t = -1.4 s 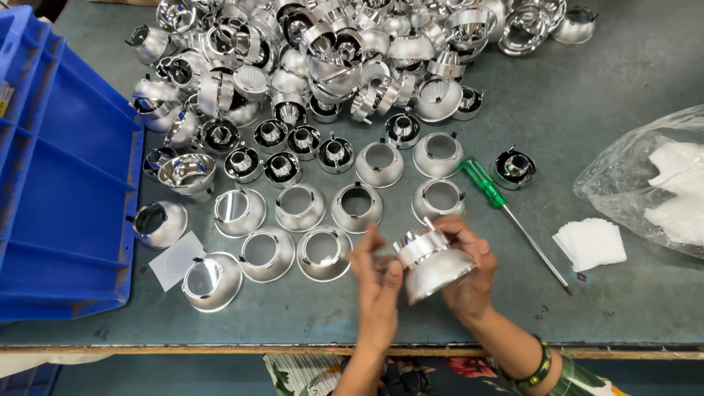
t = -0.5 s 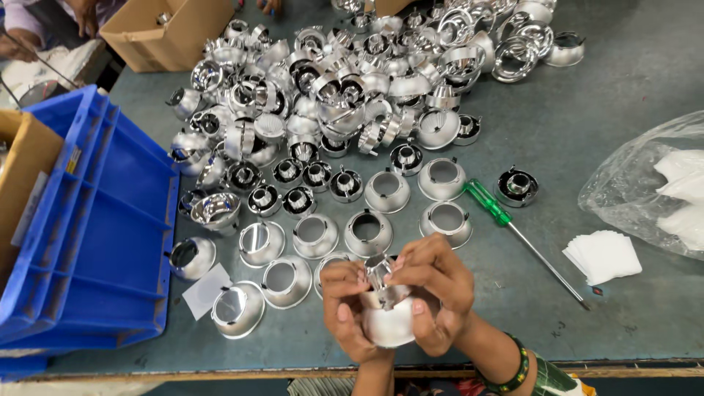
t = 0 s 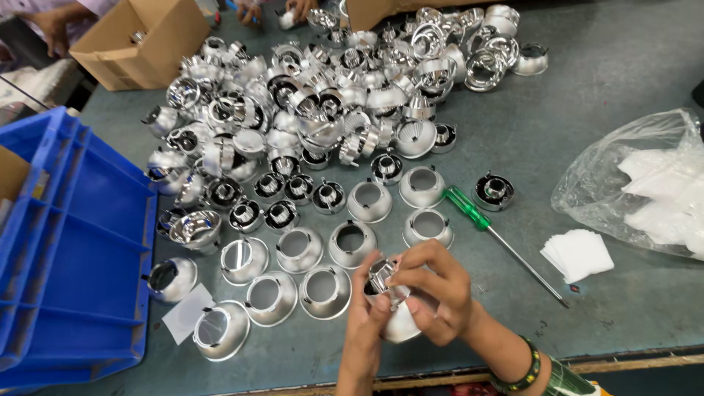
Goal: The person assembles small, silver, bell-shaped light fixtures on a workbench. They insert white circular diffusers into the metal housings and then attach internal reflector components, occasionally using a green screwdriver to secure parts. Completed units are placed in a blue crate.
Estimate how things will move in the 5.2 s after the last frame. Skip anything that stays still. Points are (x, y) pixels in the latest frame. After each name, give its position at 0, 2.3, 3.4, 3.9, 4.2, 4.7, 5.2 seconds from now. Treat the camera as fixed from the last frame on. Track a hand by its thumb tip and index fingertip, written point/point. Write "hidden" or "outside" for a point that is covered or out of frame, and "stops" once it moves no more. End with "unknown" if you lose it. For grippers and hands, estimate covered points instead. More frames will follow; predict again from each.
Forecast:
silver bell housing with chrome reflector fitted: (394, 299) (397, 309) (415, 303) (415, 304) (416, 301) (411, 306) (423, 297)
green-handled screwdriver: (495, 233) (495, 233) (473, 311) (487, 295) (493, 283) (506, 311) (476, 298)
left hand: (377, 298)/(372, 255) (384, 303)/(373, 285) (441, 316)/(393, 277) (441, 316)/(391, 275) (440, 312)/(392, 273) (434, 335)/(384, 276) (460, 312)/(397, 270)
right hand: (408, 303)/(394, 275) (521, 245)/(519, 225) (524, 341)/(515, 325) (524, 332)/(507, 307) (525, 319)/(512, 293) (547, 348)/(530, 321) (507, 331)/(489, 302)

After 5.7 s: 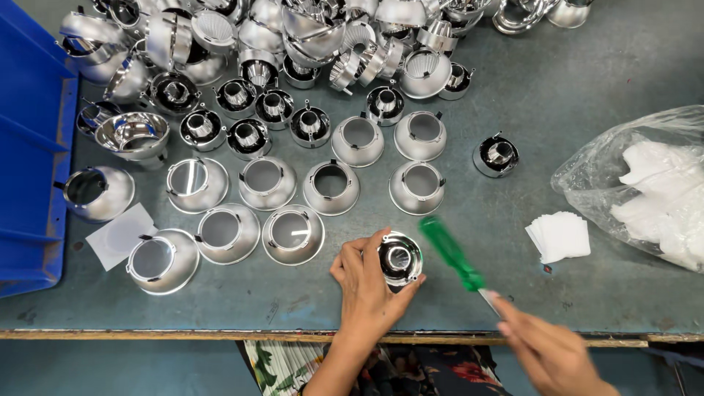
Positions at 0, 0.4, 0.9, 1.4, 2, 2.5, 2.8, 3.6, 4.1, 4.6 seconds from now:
silver bell housing with chrome reflector fitted: (398, 261) (398, 262) (395, 264) (396, 251) (387, 253) (409, 236) (538, 101) (548, 128) stops
green-handled screwdriver: (483, 290) (508, 284) (485, 281) (537, 304) (421, 291) (577, 219) (582, 215) (574, 221) (447, 147) (426, 214)
chrome inner reflector: (495, 156) (495, 156) (495, 156) (495, 156) (495, 156) (495, 156) (495, 156) (491, 142) (382, 166) (368, 256)
silver bell-shaped housing: (417, 186) (417, 186) (417, 186) (417, 186) (417, 186) (417, 186) (417, 186) (417, 186) (423, 187) (401, 256)
left hand: (421, 282)/(384, 231) (420, 284)/(383, 232) (399, 295)/(383, 224) (424, 268)/(378, 225) (411, 273)/(368, 230) (412, 231)/(393, 192) (550, 119)/(526, 62) (515, 170)/(486, 106) (403, 155)/(383, 137) (394, 277)/(348, 221)
right hand: (512, 331)/(508, 305) (502, 319)/(497, 296) (517, 322)/(505, 289) (508, 330)/(504, 303) (450, 335)/(438, 299) (553, 254)/(557, 210) (563, 245)/(567, 213) (547, 251)/(547, 231) (431, 177)/(433, 168) (427, 253)/(422, 239)

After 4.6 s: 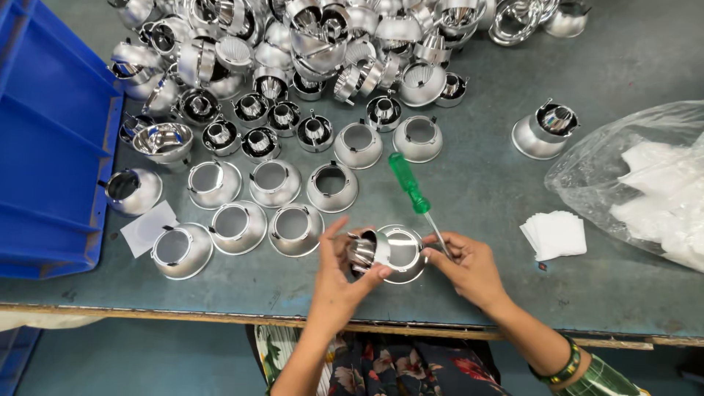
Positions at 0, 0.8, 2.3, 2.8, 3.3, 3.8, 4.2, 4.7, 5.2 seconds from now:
green-handled screwdriver: (427, 216) (421, 233) (488, 228) (542, 285) (468, 273) (503, 296) (470, 266) (477, 284) (526, 289)
chrome inner reflector: (366, 252) (403, 252) (417, 217) (405, 235) (404, 233) (399, 229) (405, 225) (411, 241) (403, 240)
silver bell-shaped housing: (398, 253) (403, 261) (409, 228) (399, 241) (400, 241) (397, 243) (401, 237) (409, 249) (398, 249)
left hand: (387, 269)/(347, 219) (424, 291)/(400, 216) (431, 249)/(405, 201) (423, 262)/(394, 207) (419, 260)/(393, 208) (399, 262)/(390, 193) (436, 258)/(389, 207) (431, 268)/(400, 216) (421, 270)/(371, 212)
right hand: (427, 253)/(422, 241) (423, 282)/(423, 244) (465, 248)/(465, 228) (525, 313)/(530, 276) (480, 309)/(478, 274) (528, 330)/(514, 303) (491, 300)/(478, 274) (495, 326)/(491, 296) (537, 315)/(542, 291)

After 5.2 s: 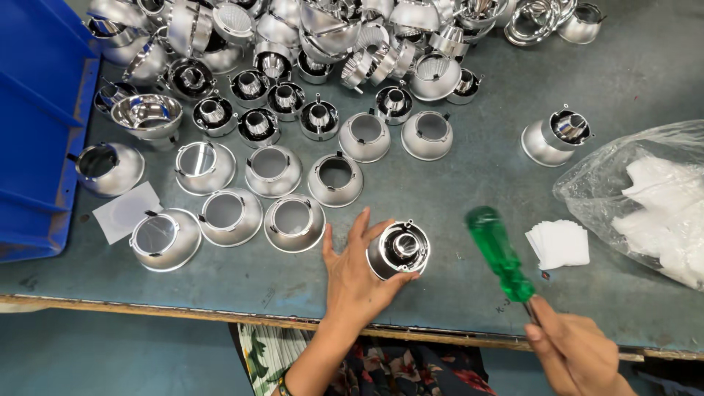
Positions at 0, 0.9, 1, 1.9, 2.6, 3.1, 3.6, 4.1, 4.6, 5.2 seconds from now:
green-handled screwdriver: (526, 303) (568, 241) (571, 239) (558, 234) (553, 230) (554, 226) (557, 222) (560, 219) (544, 217) (492, 197)
chrome inner reflector: (404, 245) (494, 178) (520, 164) (557, 143) stops
silver bell-shaped housing: (396, 254) (481, 204) (508, 188) (537, 155) stops
silver bell-shaped housing: (427, 134) (427, 134) (427, 134) (463, 215) (443, 251) stops
silver bell-shaped housing: (364, 136) (364, 136) (364, 136) (364, 136) (370, 133) (381, 242) stops
translucent white diffuser disc: hidden hidden hidden hidden hidden hidden hidden (98, 194) (91, 203) (355, 245)
left hand: (419, 278)/(370, 213) (484, 209)/(474, 144) (517, 193)/(511, 135) (445, 225)/(472, 184) (379, 145)/(369, 106) (381, 262)/(382, 210) (157, 192)/(120, 175) (131, 184)/(110, 166) (92, 181)/(90, 172) (339, 227)/(343, 215)
right hand: (536, 330)/(543, 306) (554, 277)/(550, 249) (555, 273)/(550, 247) (546, 266)/(544, 240) (542, 261)/(541, 236) (546, 257)/(544, 232) unknown

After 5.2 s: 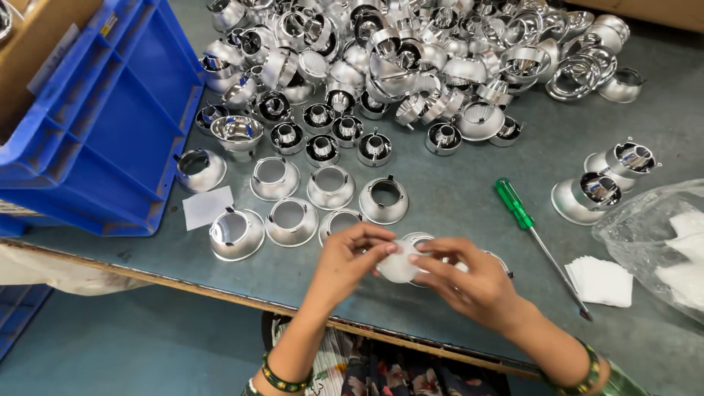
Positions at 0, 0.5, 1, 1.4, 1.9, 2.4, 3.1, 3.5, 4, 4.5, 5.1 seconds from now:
chrome inner reflector: (443, 137) (443, 137) (443, 137) (443, 137) (443, 137) (443, 137) (443, 137) (443, 137) (443, 137) (443, 137) (516, 254)
translucent white diffuser disc: (398, 262) (402, 262) (388, 189) (386, 191) (387, 191) (382, 191) (383, 191) stops
left hand: (384, 244)/(389, 234) (388, 255)/(393, 245) (362, 265)/(357, 249) (363, 265)/(359, 250) (363, 265)/(360, 252) (364, 266)/(360, 252) (363, 269)/(360, 255) (363, 268)/(359, 255) (358, 269)/(355, 256) (354, 265)/(353, 254) (459, 310)/(445, 263)
right hand: (426, 281)/(419, 260) (437, 263)/(423, 254) (402, 184)/(406, 172) (399, 184)/(402, 183) (402, 189)/(403, 188) (397, 194)/(394, 188) (421, 206)/(401, 195) (409, 194)/(390, 187) (420, 158)/(412, 146) (415, 145)/(446, 112) (519, 283)/(518, 235)

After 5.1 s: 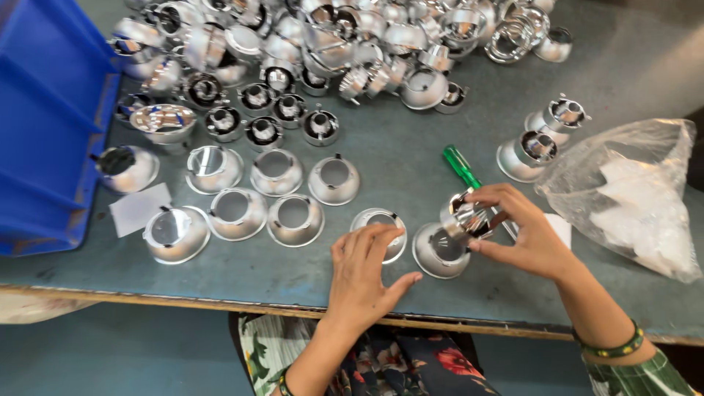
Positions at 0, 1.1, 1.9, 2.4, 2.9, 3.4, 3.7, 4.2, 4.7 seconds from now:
silver bell-shaped housing: (442, 250) (442, 250) (441, 255) (441, 256) (452, 263) (466, 275) (465, 280) (461, 283) (464, 276)
chrome inner reflector: (466, 217) (459, 246) (456, 246) (454, 248) (458, 248) (463, 264) (462, 270) (457, 275) (458, 242)
left hand: (415, 278)/(398, 234) (426, 245)/(415, 213) (447, 288)/(423, 224) (448, 295)/(424, 225) (481, 291)/(453, 210) (480, 289)/(472, 234) (476, 295)/(471, 243) (469, 298)/(466, 251) (479, 245)/(467, 219)
right hand: (470, 244)/(465, 198) (459, 279)/(453, 231) (450, 279)/(450, 230) (447, 284)/(448, 229) (452, 305)/(484, 238) (458, 295)/(488, 241) (462, 304)/(482, 247) (459, 307)/(475, 254) (485, 287)/(500, 228)

